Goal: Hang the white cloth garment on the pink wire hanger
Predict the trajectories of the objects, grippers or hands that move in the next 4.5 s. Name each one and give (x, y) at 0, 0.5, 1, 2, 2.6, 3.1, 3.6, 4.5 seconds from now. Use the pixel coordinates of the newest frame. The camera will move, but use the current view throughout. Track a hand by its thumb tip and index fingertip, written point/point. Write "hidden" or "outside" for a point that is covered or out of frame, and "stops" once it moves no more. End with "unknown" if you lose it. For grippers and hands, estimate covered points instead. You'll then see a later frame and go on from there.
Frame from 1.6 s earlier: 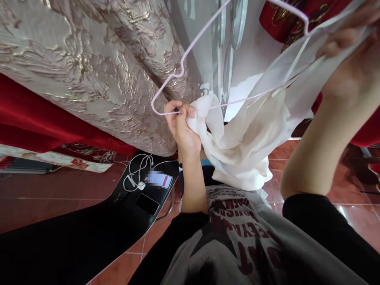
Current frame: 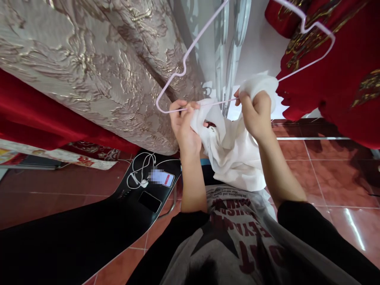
pink wire hanger: (245, 49) (268, 47) (263, 38) (247, 44) (244, 50) (246, 53) (243, 53) (228, 53)
white cloth garment: (236, 142) (230, 137) (244, 134) (236, 132) (243, 140) (242, 141) (235, 136) (248, 137)
left hand: (195, 108)/(185, 106) (145, 91)/(131, 80) (197, 67)/(197, 63) (181, 69)/(186, 61) (200, 82)/(209, 45) (204, 106)/(181, 95) (136, 69)/(121, 52) (193, 99)/(205, 105)
right hand: (241, 90)/(235, 102) (253, 97)/(246, 103) (292, 77)/(285, 68) unknown

